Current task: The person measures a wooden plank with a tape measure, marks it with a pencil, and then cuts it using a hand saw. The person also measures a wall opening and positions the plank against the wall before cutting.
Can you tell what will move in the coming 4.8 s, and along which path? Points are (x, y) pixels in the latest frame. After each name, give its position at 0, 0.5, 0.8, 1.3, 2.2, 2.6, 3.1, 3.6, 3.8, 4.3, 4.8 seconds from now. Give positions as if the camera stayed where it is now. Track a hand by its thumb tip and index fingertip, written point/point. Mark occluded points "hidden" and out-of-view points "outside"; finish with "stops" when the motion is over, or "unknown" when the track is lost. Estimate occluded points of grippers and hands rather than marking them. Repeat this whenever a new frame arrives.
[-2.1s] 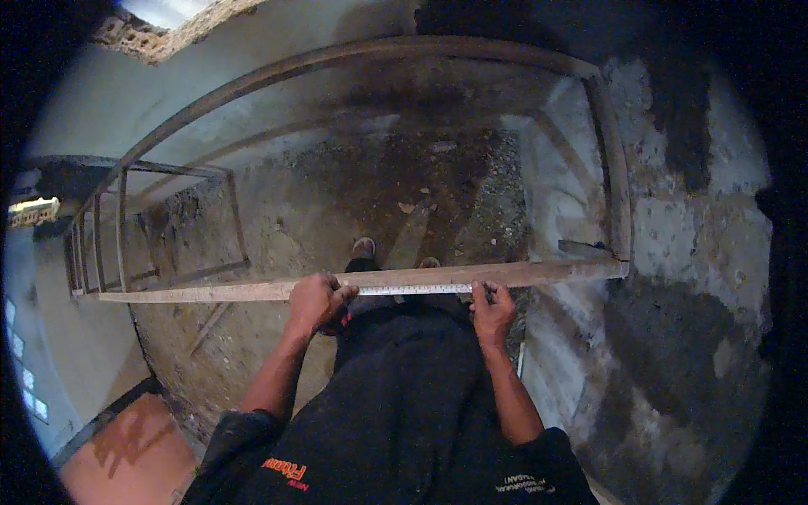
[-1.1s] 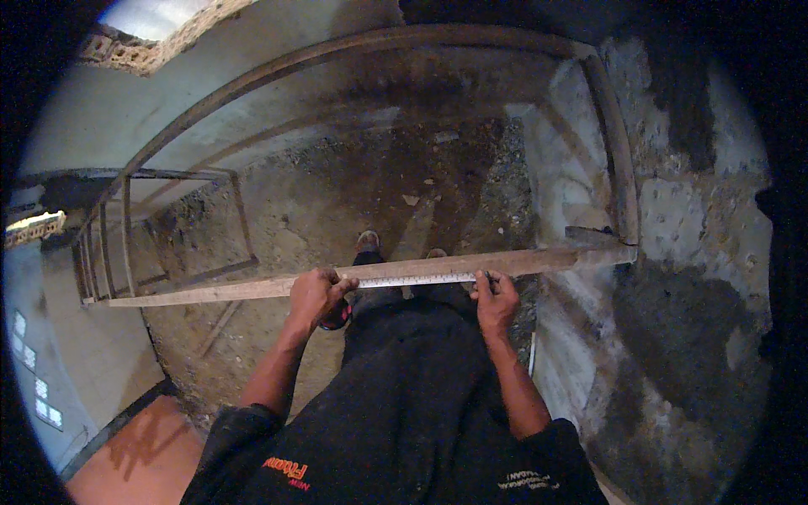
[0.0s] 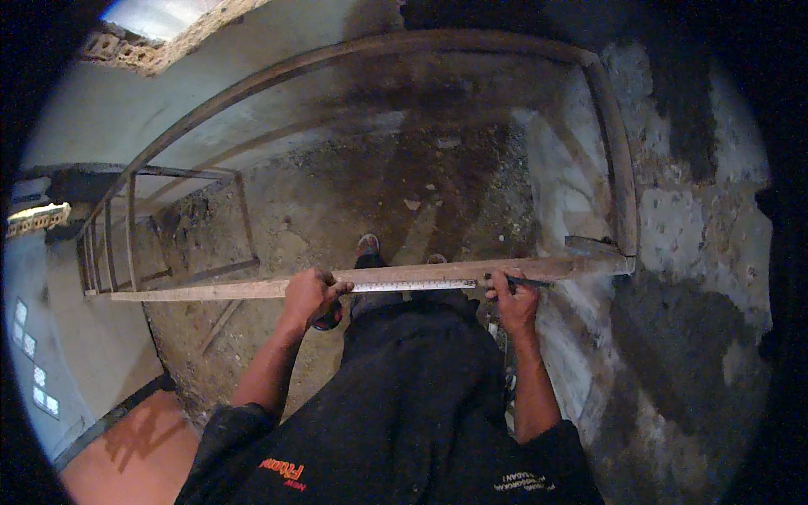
black and red tape measure: (328, 317) (329, 316) (327, 316) (327, 316) (301, 347) (314, 365) (311, 367) (317, 358) (311, 345) (355, 351) (339, 330)
dark pencil: (521, 280) (530, 273) (520, 273) (514, 278) (500, 274) (516, 278) (510, 274) (550, 243) (600, 228) (521, 246) (491, 197)
left hand: (350, 285)/(330, 290) (350, 286)/(329, 291) (350, 285)/(329, 290) (348, 286)/(329, 289) (328, 329)/(313, 334) (340, 341)/(332, 349) (320, 336)/(322, 348) (313, 320)/(326, 330) (300, 312)/(324, 315) (374, 334)/(374, 327) (345, 311)/(352, 310)
right hand: (496, 273)/(496, 274) (495, 272)/(499, 268) (486, 278)/(494, 272) (484, 281)/(488, 275) (481, 285)/(478, 276) (489, 285)/(483, 276) (485, 280)/(485, 277) (506, 252)/(503, 257) (566, 202)/(560, 196) (482, 225)/(459, 229) (467, 203)/(461, 221)

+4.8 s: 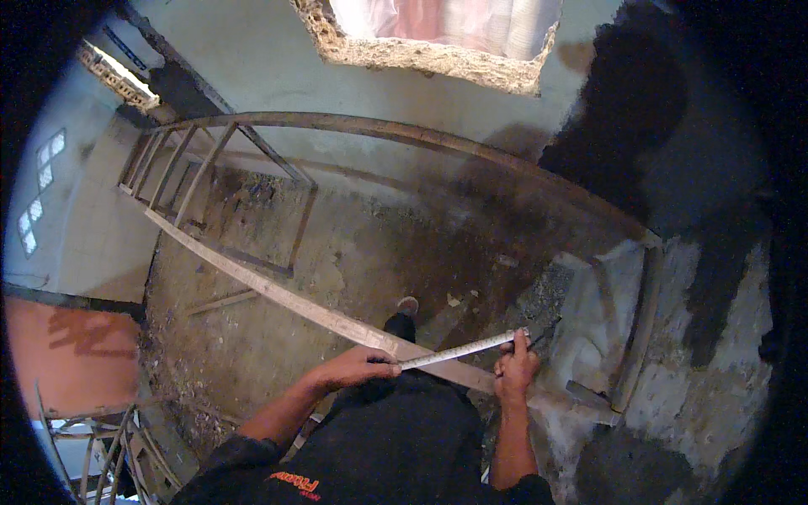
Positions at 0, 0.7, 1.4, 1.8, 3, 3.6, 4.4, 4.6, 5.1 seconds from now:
black and red tape measure: (377, 384) (389, 171) (394, 166) (398, 161) (403, 161) (404, 166) (410, 167) stops
dark pencil: (542, 335) (534, 199) (551, 197) (555, 196) (556, 195) (571, 200) stops
left hand: (397, 372)/(396, 373) (410, 155)/(394, 162) (406, 144)/(393, 149) (406, 143)/(389, 148) (406, 140)/(394, 141) (410, 138)/(398, 147) stops
right hand: (523, 331)/(511, 343) (521, 188)/(515, 193) (533, 189)/(528, 193) (536, 190)/(534, 194) (537, 191)/(535, 193) (553, 196)/(548, 202) (557, 195)/(556, 203) stops

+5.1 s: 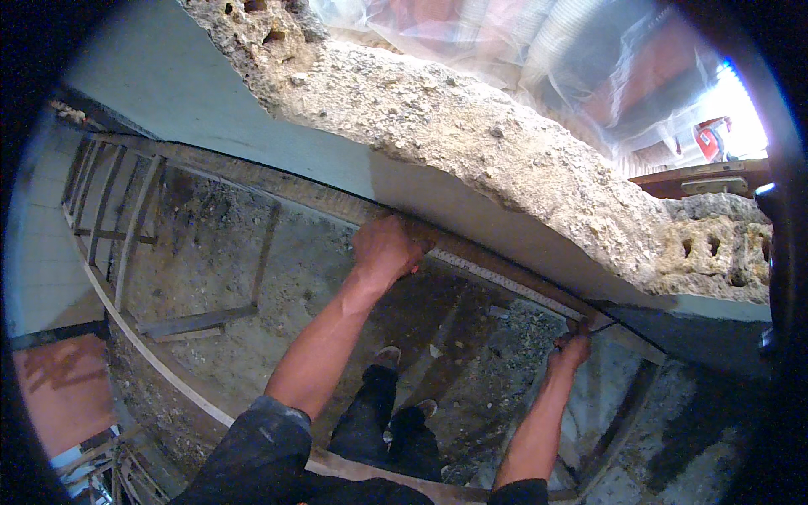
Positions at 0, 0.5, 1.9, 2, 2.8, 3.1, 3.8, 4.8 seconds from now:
black and red tape measure: (414, 265) (389, 275) (382, 271) (382, 270) (376, 264) (379, 265) (408, 289) (418, 287)
dark pencil: (598, 328) (613, 361) (603, 325) (603, 327) (595, 317) (588, 344) (574, 359) (578, 352)
left hand: (427, 240)/(404, 241) (426, 247)/(406, 243) (417, 245)/(400, 238) (418, 246)/(399, 241) (413, 239)/(397, 231) (418, 241)/(402, 229) (435, 264)/(408, 257) (427, 254)/(402, 253)
right hand: (583, 320)/(577, 318) (609, 342)/(596, 336) (584, 319)/(583, 316) (584, 319)/(584, 316) (586, 313)/(589, 306) (581, 329)/(574, 325) (571, 327)/(567, 321) (576, 324)/(567, 315)

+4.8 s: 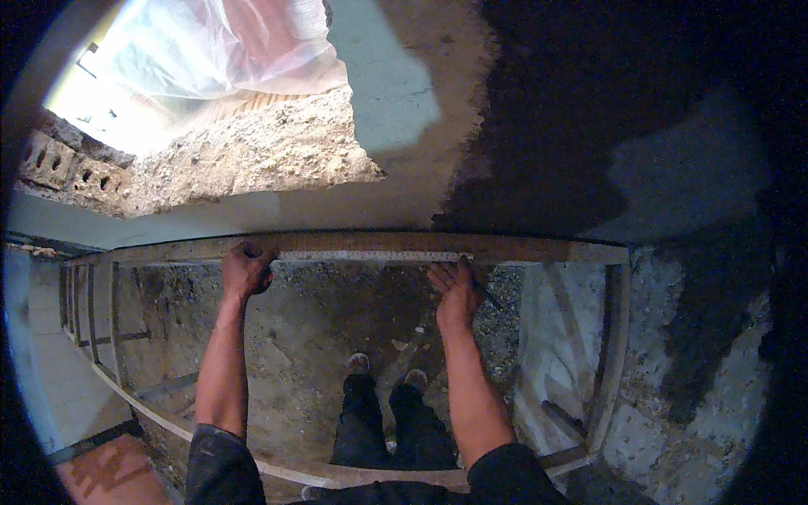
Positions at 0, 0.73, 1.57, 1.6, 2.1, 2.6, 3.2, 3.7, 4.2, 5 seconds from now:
black and red tape measure: (261, 279) (266, 277) (265, 276) (265, 276) (264, 276) (264, 276) (264, 274) (264, 274) (264, 274) (251, 434)
dark pencil: (485, 292) (490, 291) (525, 300) (536, 296) (512, 256) (511, 258) (509, 249) (507, 246) (514, 265) (404, 422)
left hand: (273, 251)/(260, 258) (278, 246)/(267, 255) (278, 247)/(270, 253) (277, 246)/(270, 252) (278, 246)/(271, 250) (279, 248)/(268, 255) (279, 247)/(269, 251) (278, 245)/(266, 249) (280, 245)/(268, 242) (263, 414)/(259, 422)
right hand: (462, 262)/(456, 257) (466, 258)/(467, 259) (494, 271)/(488, 266) (502, 271)/(497, 265) (481, 248)/(488, 264) (479, 252)/(487, 263) (478, 247)/(486, 245) (479, 247)/(487, 247) (477, 268)/(487, 264) (394, 424)/(397, 418)

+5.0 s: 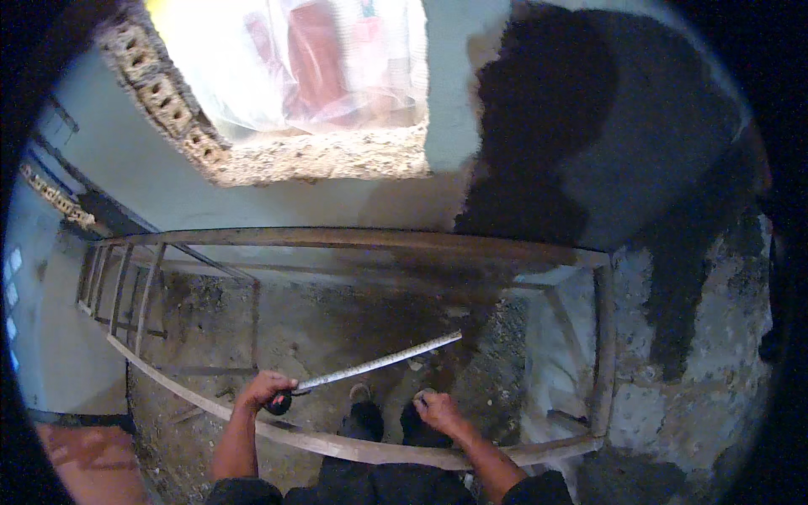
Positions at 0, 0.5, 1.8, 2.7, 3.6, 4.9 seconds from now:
black and red tape measure: (278, 401) (210, 402) (204, 267) (220, 256) (231, 256) (235, 255)
dark pencil: (423, 401) (380, 393) (354, 262) (370, 260) (305, 240) (259, 219)
left hand: (294, 383)/(288, 391) (220, 385)/(221, 390) (220, 257)/(217, 260) (229, 238)/(227, 241) (236, 240)/(233, 236) (236, 237)/(234, 242)
right hand: (414, 402)/(416, 398) (364, 385)/(367, 380) (341, 251)/(339, 259) (354, 249)/(353, 255) (292, 238)/(298, 241) (247, 232)/(253, 230)

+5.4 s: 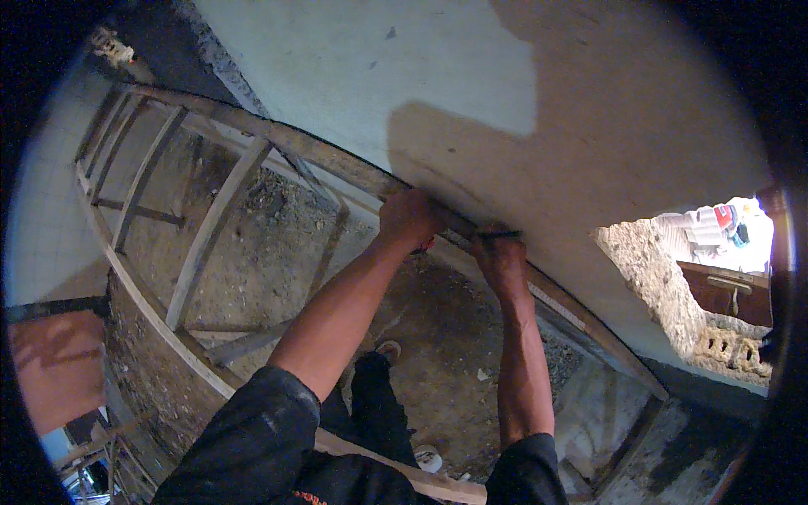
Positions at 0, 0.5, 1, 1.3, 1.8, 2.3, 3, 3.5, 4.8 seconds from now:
black and red tape measure: (423, 244) (425, 244) (425, 245) (424, 245) (421, 244) (420, 239) (285, 184) (253, 155) (268, 164)
dark pencil: (499, 235) (506, 237) (507, 229) (511, 231) (508, 228) (530, 315) (532, 310) (484, 267) (515, 262)
left hand: (439, 216)/(429, 225) (439, 214)/(427, 209) (440, 215)/(427, 217) (438, 215)/(426, 220) (441, 220)/(427, 222) (438, 222)/(427, 212) (319, 177)/(309, 177) (276, 146)/(273, 145) (294, 147)/(288, 131)
right hand: (476, 241)/(477, 234) (479, 241)/(483, 233) (479, 236)/(482, 232) (481, 238)/(486, 233) (480, 234)/(484, 229) (505, 292)/(504, 281) (531, 306)/(516, 300) (453, 251)/(450, 260) (489, 237)/(482, 242)

